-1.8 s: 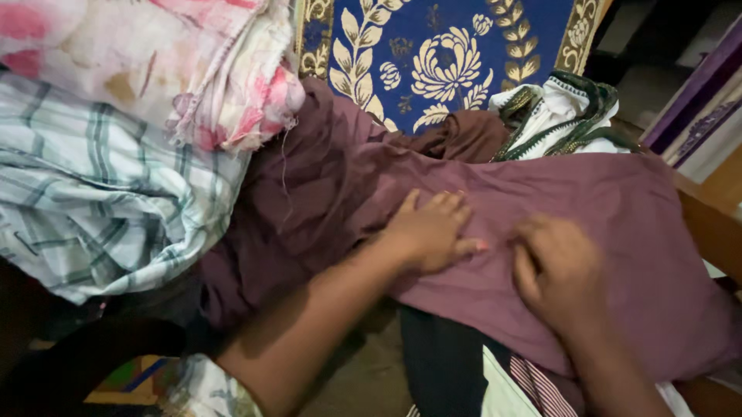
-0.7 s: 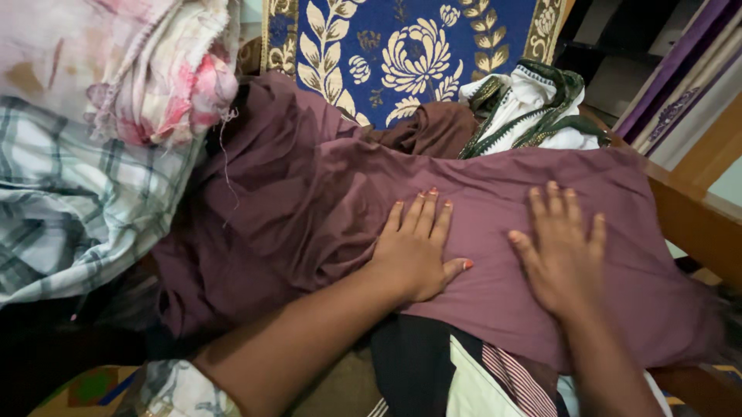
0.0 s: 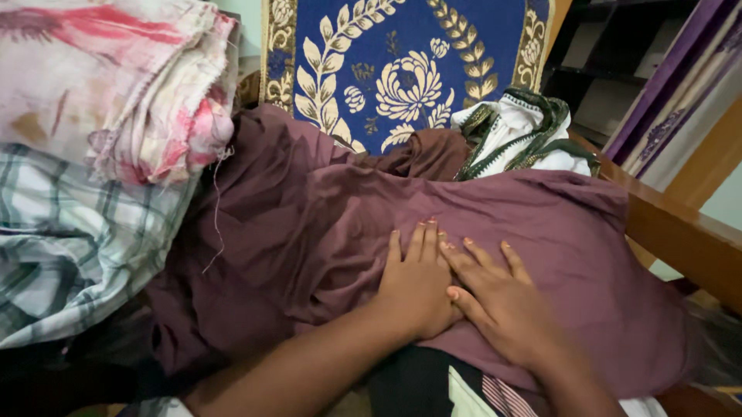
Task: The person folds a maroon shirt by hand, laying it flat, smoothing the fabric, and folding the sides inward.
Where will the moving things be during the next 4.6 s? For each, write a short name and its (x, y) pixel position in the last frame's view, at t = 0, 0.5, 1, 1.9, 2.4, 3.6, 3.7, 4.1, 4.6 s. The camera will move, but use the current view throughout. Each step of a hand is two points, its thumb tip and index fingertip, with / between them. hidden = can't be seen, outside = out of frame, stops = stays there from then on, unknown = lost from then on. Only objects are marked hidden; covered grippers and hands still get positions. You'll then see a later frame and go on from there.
maroon shirt: (429, 255) (421, 249) (425, 249) (432, 247) (412, 247) (408, 254) (407, 254) (406, 248) (405, 244)
left hand: (467, 302)/(443, 234) (473, 305)/(440, 236) (472, 306)/(437, 243) (427, 243)/(406, 197) (415, 234)/(384, 188) (467, 303)/(442, 240) (471, 308)/(455, 248) (474, 337)/(487, 324) (464, 332)/(466, 323)
right hand: (459, 288)/(456, 241) (509, 209)/(527, 168) (438, 264)/(423, 226) (464, 254)/(470, 210) (567, 235)/(585, 213) (594, 287)/(602, 264) (627, 307)/(633, 304) (630, 374)/(655, 371) (684, 340)/(679, 338)

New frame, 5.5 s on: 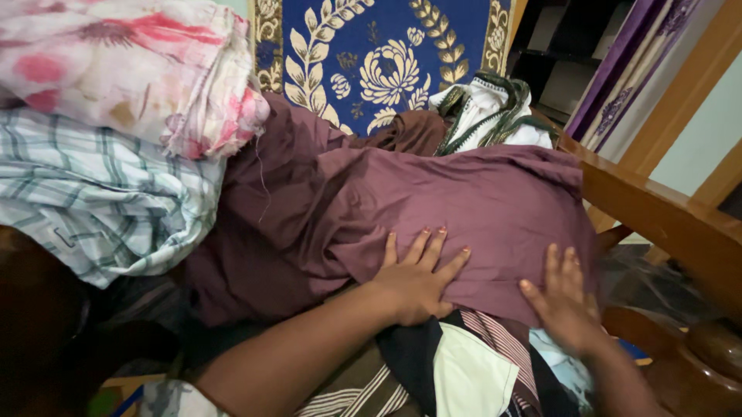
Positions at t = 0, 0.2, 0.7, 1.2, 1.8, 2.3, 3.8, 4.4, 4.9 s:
maroon shirt: (394, 214) (392, 217) (398, 212) (406, 215) (395, 213) (406, 221) (403, 212) (404, 213) (409, 216)
left hand: (455, 313)/(466, 250) (470, 303)/(462, 247) (406, 238)/(406, 198) (399, 244)/(367, 184) (399, 226)/(358, 176) (430, 254)/(411, 202) (369, 209)/(358, 180) (355, 180)/(353, 185) (391, 213)/(384, 211)
right hand: (524, 284)/(556, 247) (546, 291)/(582, 262) (440, 257)/(430, 204) (401, 233)/(404, 190) (537, 186)/(555, 176) (427, 228)/(435, 185) (412, 207)/(397, 197) (365, 292)/(334, 258) (393, 240)/(385, 241)

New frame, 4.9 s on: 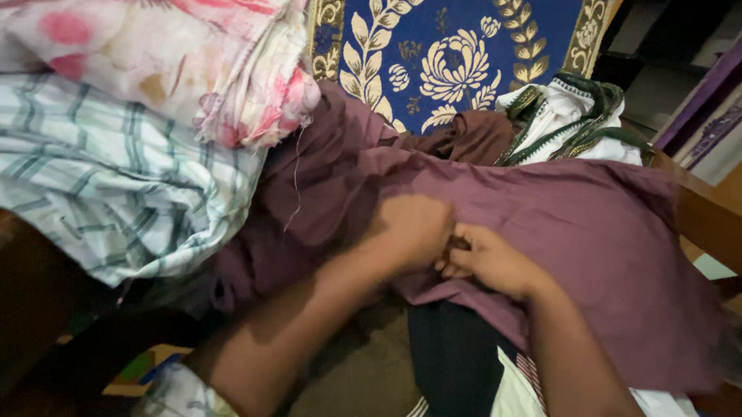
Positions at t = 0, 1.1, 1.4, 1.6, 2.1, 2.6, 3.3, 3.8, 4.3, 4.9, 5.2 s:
maroon shirt: (464, 232) (467, 243) (472, 245) (475, 240) (468, 233) (448, 221) (462, 226) (455, 231) (439, 234) (456, 213) (465, 200)
left hand: (443, 226)/(435, 222) (412, 209)/(416, 198) (363, 216)/(350, 130) (326, 189)/(314, 129) (376, 223)/(365, 162) (391, 266)/(400, 218) (418, 256)/(418, 214) (418, 243)/(419, 218) (410, 224)/(401, 188) (471, 255)/(472, 206) (473, 264)/(474, 219)
right hand: (442, 256)/(432, 255) (421, 199)/(413, 189) (463, 194)/(458, 184) (485, 198)/(479, 191) (445, 146)/(442, 140) (348, 85)/(351, 96) (455, 187)/(454, 180) (422, 169)/(412, 147) (369, 187)/(354, 169) (458, 104)/(456, 101) (504, 62)/(505, 84)

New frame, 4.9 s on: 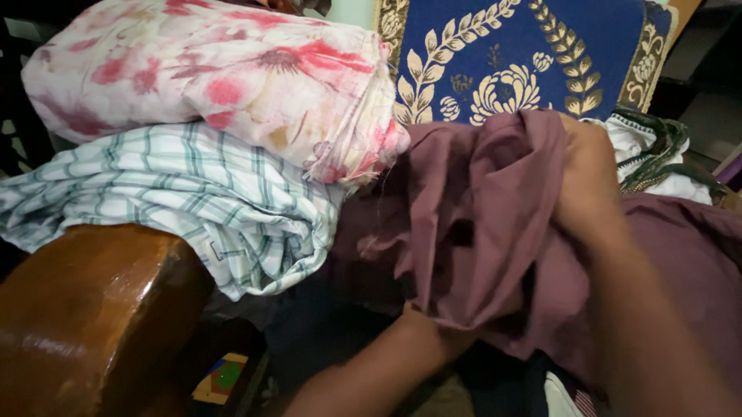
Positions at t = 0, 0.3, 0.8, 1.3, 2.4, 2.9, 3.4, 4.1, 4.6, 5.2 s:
maroon shirt: (522, 249) (531, 237) (537, 211) (495, 204) (508, 231) (526, 253) (536, 265) (518, 284) (521, 311) (511, 293)
left hand: (537, 292)/(537, 243) (538, 301)/(539, 255) (458, 242)/(451, 218) (394, 172)/(393, 160) (448, 231)/(445, 217) (380, 298)/(378, 285) (367, 305)/(374, 258) (299, 265)/(292, 252) (390, 335)/(403, 319) (423, 258)/(431, 254)
right hand: (527, 145)/(524, 142) (574, 106)/(575, 126) (651, 13)/(672, 3) (496, 133)/(487, 94) (501, 273)/(500, 247) (537, 360)/(509, 297) (569, 361)/(534, 309) (697, 375)/(667, 329) (640, 408)/(602, 359) (586, 270)/(575, 256)

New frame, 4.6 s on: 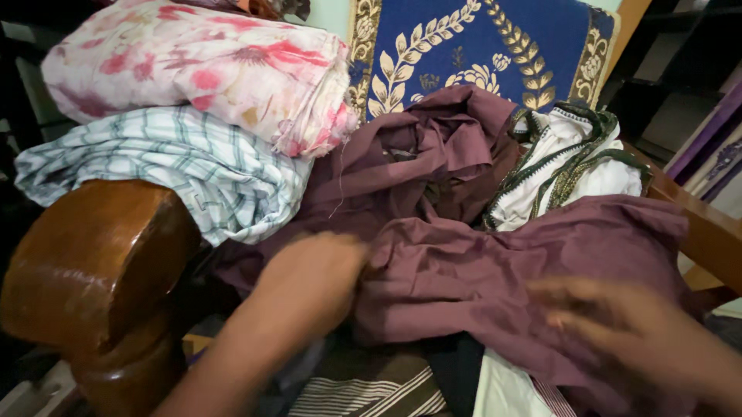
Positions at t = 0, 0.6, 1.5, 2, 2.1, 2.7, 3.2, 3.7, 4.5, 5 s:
maroon shirt: (458, 255) (467, 256) (466, 250) (463, 250) (461, 249) (461, 251) (463, 246) (480, 247) (479, 245) (472, 238)
left hand: (349, 274)/(360, 263) (391, 228)/(398, 225) (394, 275)/(398, 268) (381, 208)/(381, 186) (391, 202)/(393, 194) (371, 200)/(369, 193) (407, 197)/(403, 199) (429, 188)/(409, 181) (410, 192)/(396, 188) (407, 173)/(403, 171)
right hand: (551, 328)/(528, 295) (531, 233)/(523, 223) (531, 264)/(521, 255) (531, 269)/(522, 261) (531, 270)/(521, 261) (531, 269)/(522, 260) (528, 268)/(519, 257) (527, 248)/(526, 232) (554, 223)/(551, 211) (550, 222)/(545, 216)

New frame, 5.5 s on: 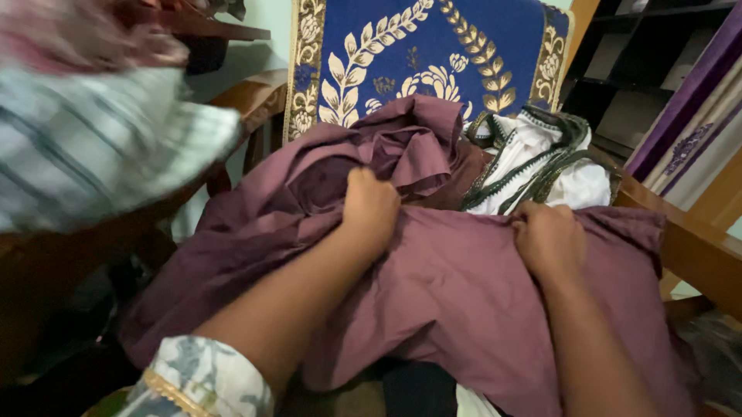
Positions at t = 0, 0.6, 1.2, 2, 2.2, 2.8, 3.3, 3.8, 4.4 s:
left hand: (384, 203)/(380, 203) (376, 225)/(373, 215) (425, 327)/(389, 274) (259, 315)/(288, 255) (222, 299)/(246, 261) (269, 319)/(291, 265) (326, 377)/(328, 261) (404, 265)/(398, 257) (434, 310)/(421, 274)
right hand: (516, 219)/(517, 215) (517, 226)/(519, 214) (456, 273)/(462, 249) (455, 282)/(459, 262) (457, 282)/(460, 265) (461, 285)/(463, 266) (486, 275)/(504, 238) (458, 295)/(468, 260) (453, 313)/(461, 267)

